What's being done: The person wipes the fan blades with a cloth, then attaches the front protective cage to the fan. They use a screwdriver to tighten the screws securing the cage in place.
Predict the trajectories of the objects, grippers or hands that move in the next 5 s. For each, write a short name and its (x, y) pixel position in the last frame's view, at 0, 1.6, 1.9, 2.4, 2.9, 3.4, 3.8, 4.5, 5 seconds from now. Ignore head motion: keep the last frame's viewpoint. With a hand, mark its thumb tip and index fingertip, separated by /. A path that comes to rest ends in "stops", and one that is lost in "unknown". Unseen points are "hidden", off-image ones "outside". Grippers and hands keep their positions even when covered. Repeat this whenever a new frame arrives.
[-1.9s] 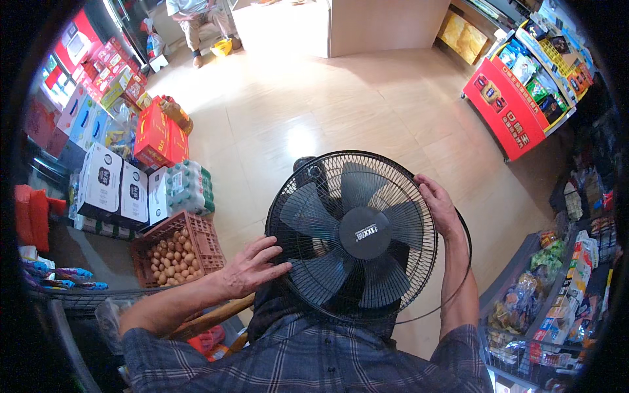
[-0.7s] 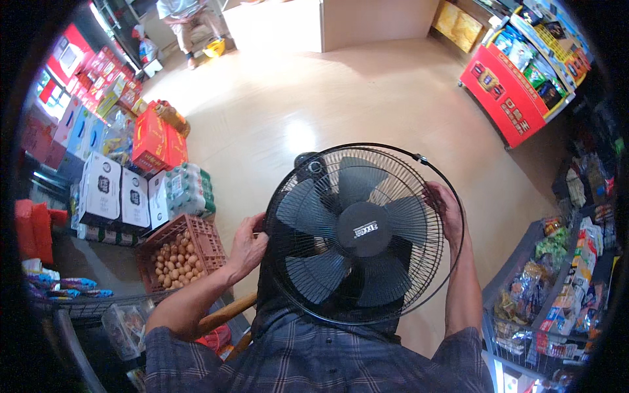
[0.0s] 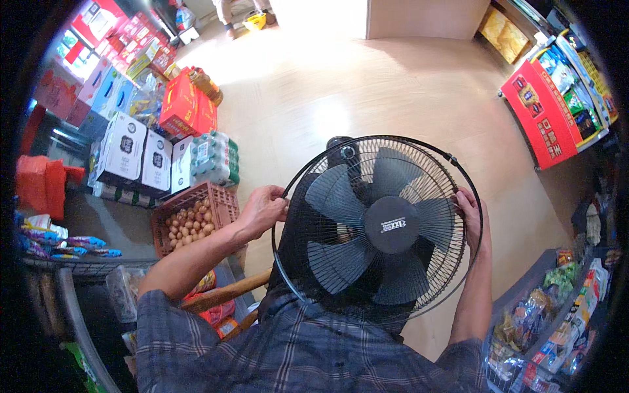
left hand: (288, 201)/(291, 196) (287, 196)/(292, 192) (287, 199)/(293, 201) (284, 205)/(291, 204) (282, 208)/(285, 202) (285, 222)/(291, 203) (287, 190)/(295, 191) (359, 135)/(354, 147) (358, 136)/(354, 147)

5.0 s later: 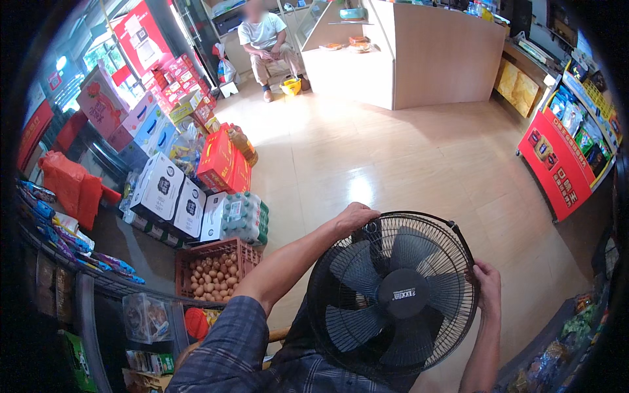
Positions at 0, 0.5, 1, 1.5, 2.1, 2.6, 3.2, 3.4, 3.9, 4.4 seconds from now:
right hand: (475, 267)/(471, 261) (471, 262)/(465, 265) (469, 257)/(464, 267) (468, 255)/(462, 265) (469, 254)/(467, 263) (465, 246)/(462, 260) stops

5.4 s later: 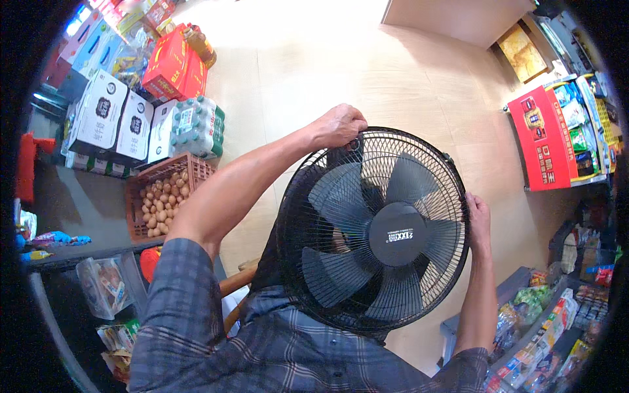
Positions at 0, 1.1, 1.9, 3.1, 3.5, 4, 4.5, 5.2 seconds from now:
left hand: (366, 125)/(363, 135) (368, 134)/(364, 143) (355, 131)/(355, 133) (354, 130)/(352, 134) stops
right hand: (468, 192)/(460, 201) (465, 197)/(458, 205) (463, 198)/(455, 199) (462, 198)/(456, 195) (461, 197)/(455, 194) (461, 206)/(456, 201) (461, 227)/(457, 220) (459, 243)/(455, 237)

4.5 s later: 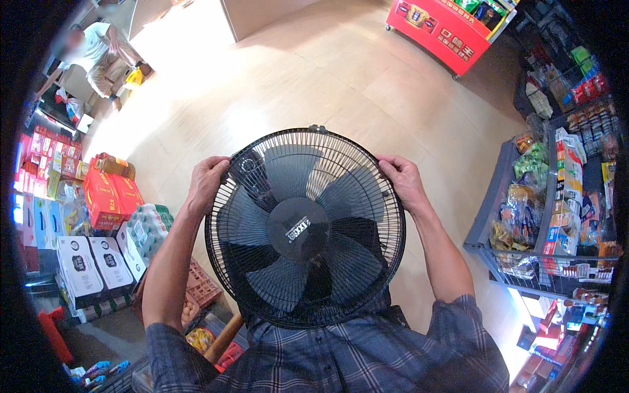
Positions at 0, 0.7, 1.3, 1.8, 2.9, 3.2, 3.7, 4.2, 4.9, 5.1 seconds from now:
left hand: (228, 162)/(233, 161) (227, 163)/(232, 163) (219, 181)/(225, 181) (215, 201)/(221, 198) (217, 253)/(220, 243) (224, 264)/(225, 254) (236, 280)/(239, 276) (248, 294)/(246, 290) (291, 316)/(290, 322) (296, 313)/(290, 315)
right hand: (381, 163)/(376, 159) (392, 178)/(386, 175) (403, 197)/(399, 190) (407, 198)/(403, 191) (408, 232)/(401, 223) (403, 244)/(400, 234) (396, 255)/(393, 248) (395, 267)/(394, 257) (388, 278)/(385, 270) (387, 279)/(382, 270)

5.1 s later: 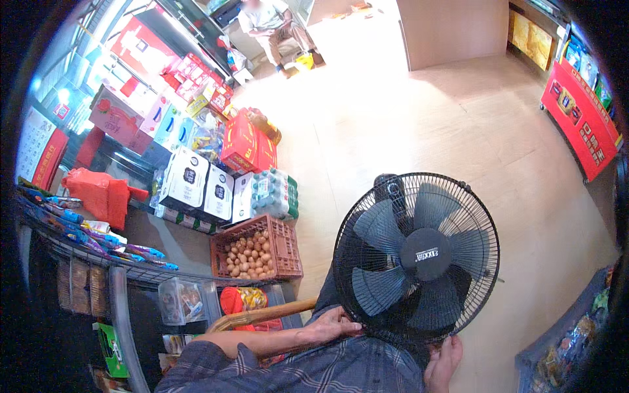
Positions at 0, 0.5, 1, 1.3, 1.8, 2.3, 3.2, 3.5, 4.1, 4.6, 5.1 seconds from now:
left hand: (362, 326)/(355, 324) (365, 331)/(362, 329) (370, 335)/(362, 335) (368, 332)/(359, 333) (363, 334)/(357, 333) (339, 182)/(336, 179) (413, 166)/(404, 178) (410, 166)/(402, 179) (402, 170)/(404, 175) stops
right hand: (450, 340)/(450, 331) (444, 343)/(446, 335) (432, 341)/(435, 334) (428, 340)/(435, 332) (462, 320)/(466, 311) (460, 327)/(464, 320) (464, 331)/(468, 326) (464, 326)/(468, 321) (471, 328)/(477, 316) (472, 334)/(483, 318) (474, 332)/(484, 317)

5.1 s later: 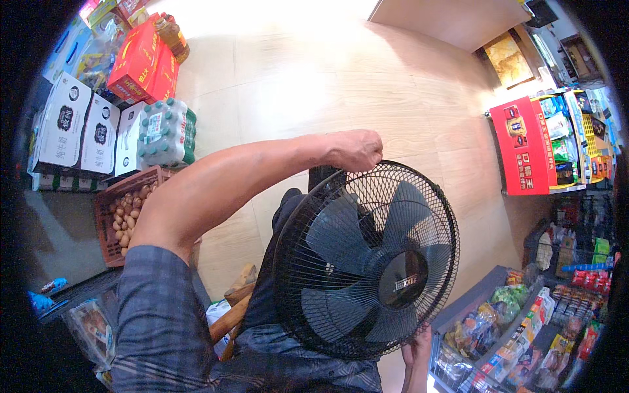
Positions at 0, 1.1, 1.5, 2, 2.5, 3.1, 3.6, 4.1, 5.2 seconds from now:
black electric fan with wire cage: (379, 265) (375, 260) (373, 258) (373, 258) (368, 257) (365, 256) (369, 257) stops
left hand: (375, 160)/(369, 165) (327, 171)/(321, 179) (321, 167)/(317, 177) (307, 171)/(311, 180) (314, 169)/(311, 183) (402, 163)/(388, 161) (375, 150)/(358, 156) (286, 186)/(290, 194) (264, 236)/(272, 245)
right hand: (415, 329)/(422, 314) (414, 315)/(412, 312) stops

